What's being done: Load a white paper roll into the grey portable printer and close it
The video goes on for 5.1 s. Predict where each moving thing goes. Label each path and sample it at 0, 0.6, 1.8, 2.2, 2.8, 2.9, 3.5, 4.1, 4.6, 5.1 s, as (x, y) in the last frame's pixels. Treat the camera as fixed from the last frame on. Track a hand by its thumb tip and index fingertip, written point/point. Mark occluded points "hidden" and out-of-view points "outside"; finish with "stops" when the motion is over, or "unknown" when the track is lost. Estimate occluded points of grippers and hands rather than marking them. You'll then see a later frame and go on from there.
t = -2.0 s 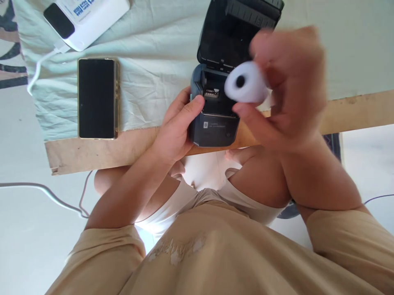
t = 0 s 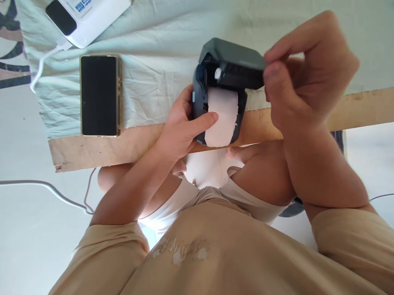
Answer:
white paper roll with narrow core: (222, 105) (222, 126) (220, 137) (219, 137) (219, 131) (219, 130) (217, 119) (227, 105) (299, 60) hidden
left hand: (220, 111)/(210, 92) (221, 116)/(208, 87) (216, 98)/(214, 89) (217, 97)/(214, 92) (185, 74)/(214, 85) (186, 73)/(215, 84) (195, 75)/(219, 83) (217, 93)/(223, 82) (210, 88)/(215, 83) (213, 88)/(215, 85)
right hand: (270, 66)/(261, 58) (228, 110)/(230, 66) (228, 127)/(222, 73) (227, 127)/(224, 74) (222, 117)/(225, 63) (223, 117)/(226, 63) (230, 99)/(243, 59) (230, 102)/(226, 97) (298, 74)/(277, 57) unknown

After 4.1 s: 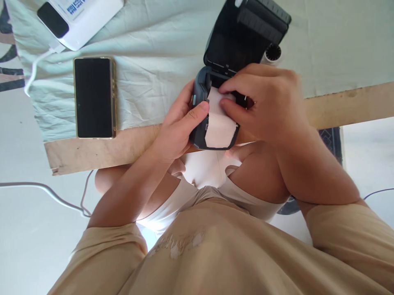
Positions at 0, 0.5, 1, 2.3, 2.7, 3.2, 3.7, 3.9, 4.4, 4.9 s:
white paper roll with narrow core: (222, 105) (289, 59) hidden hidden (323, 34) stops
white paper roll with wide core: (272, 56) (272, 56) (272, 56) hidden (233, 81) (221, 91) (221, 104) (221, 105) (219, 126) (218, 134)
left hand: (210, 92)/(216, 82) (203, 88)/(208, 82) (206, 88)/(209, 85) (206, 90)/(210, 84) (207, 88)/(208, 84) (207, 90)/(208, 83) (223, 113)/(208, 79) (221, 116)/(207, 79) (224, 114)/(206, 81) (214, 100)/(207, 91)
right hand: (225, 101)/(220, 97) (286, 73)/(268, 56) unknown

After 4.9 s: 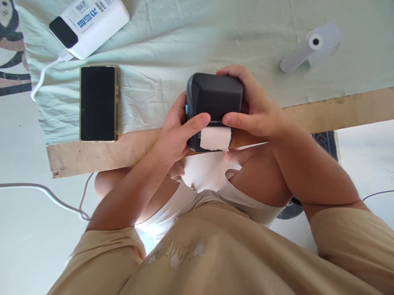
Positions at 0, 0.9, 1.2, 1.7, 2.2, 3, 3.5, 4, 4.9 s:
grey portable printer: (214, 110) (213, 104) (209, 103) (209, 103) (215, 102) (207, 104) stops
white paper roll with narrow core: (305, 51) (305, 51) (305, 51) (305, 51) (305, 51) (305, 51) (305, 51) (293, 48) hidden
white paper roll with wide core: (215, 138) (220, 132) (217, 127) (208, 130) (217, 105) (278, 56) (251, 73) (247, 76) (247, 76)
left hand: (211, 107)/(206, 98) (201, 86)/(211, 83) (186, 82)/(202, 84) (185, 85)/(206, 90) (203, 95)/(209, 96) (194, 91)/(203, 96) stops
right hand: (221, 126)/(214, 79) (219, 115)/(216, 72) (220, 111)/(211, 69) (219, 118)/(221, 76) (251, 73)/(267, 83) (277, 62)/(269, 46) (239, 91)/(250, 67) (288, 69)/(293, 37) (250, 89)/(250, 21)

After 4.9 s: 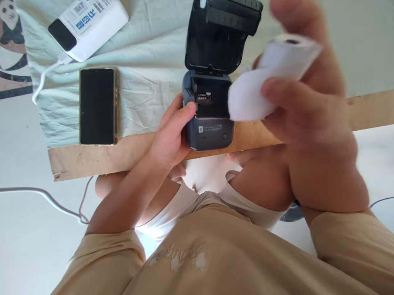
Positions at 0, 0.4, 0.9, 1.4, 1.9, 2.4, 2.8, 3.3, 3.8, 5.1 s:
white paper roll with narrow core: (282, 69) (264, 69) (221, 90) (212, 106) (214, 113) (213, 127) (214, 136) (216, 136) (209, 143) (209, 132)
left hand: (193, 95)/(204, 98) (194, 94)/(205, 94) (196, 96)/(202, 96) (194, 95)/(202, 99) (212, 125)/(195, 85) (208, 129)/(195, 98) (213, 128)/(198, 92) (207, 127)/(192, 85) (195, 99)/(194, 87) (189, 94)/(200, 89)
right hand: (254, 94)/(254, 20) (235, 99)/(249, 47) (226, 106)/(221, 89) (226, 114)/(221, 118) (238, 112)/(233, 98) (228, 108)/(245, 105) (226, 118)/(233, 113) (220, 113)/(235, 109) (219, 122)/(213, 74) (224, 110)/(237, 61)

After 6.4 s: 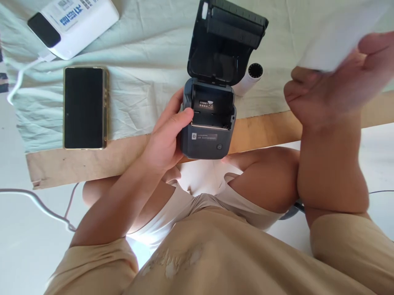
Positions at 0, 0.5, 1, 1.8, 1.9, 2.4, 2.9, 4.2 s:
grey portable printer: (209, 115) (211, 115) (211, 115) (202, 109) (203, 109) (209, 113) (207, 115) (210, 116)
white paper roll with narrow core: (339, 39) (295, 62) (294, 66) stops
white paper roll with wide core: (249, 79) (249, 79) (249, 79) (261, 73) (264, 74) (219, 95) (211, 108) (214, 145)
left hand: (193, 98)/(201, 92) (196, 100)/(203, 93) (197, 101)/(204, 92) (183, 93)/(192, 91) (186, 96)/(193, 91) (196, 103)/(194, 89) (195, 105)/(194, 88) (209, 134)/(193, 86)
right hand: (337, 46)/(295, 49) (277, 76)/(297, 47) (283, 79)/(315, 25) (254, 78)/(258, 47) (258, 76)/(262, 43) (226, 103)/(225, 104) (219, 109)/(216, 116) (219, 124)/(217, 93)

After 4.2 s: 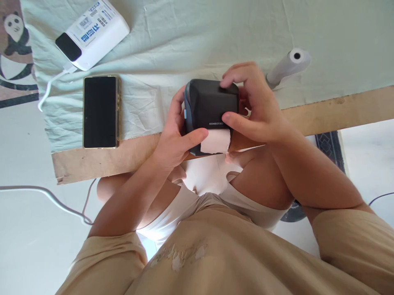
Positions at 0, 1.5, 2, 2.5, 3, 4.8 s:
white paper roll with wide core: (215, 141) (209, 140) (215, 109) (216, 114) (298, 54) hidden
left hand: (210, 130)/(195, 88) (184, 94)/(200, 107) (191, 96)/(204, 100) (195, 99)/(207, 105) (185, 94)/(197, 93) (201, 106)/(197, 93)
right hand: (220, 122)/(217, 93) (215, 132)/(209, 81) (260, 47)/(260, 68) (215, 114)/(212, 109) (274, 59)/(263, 53) unknown

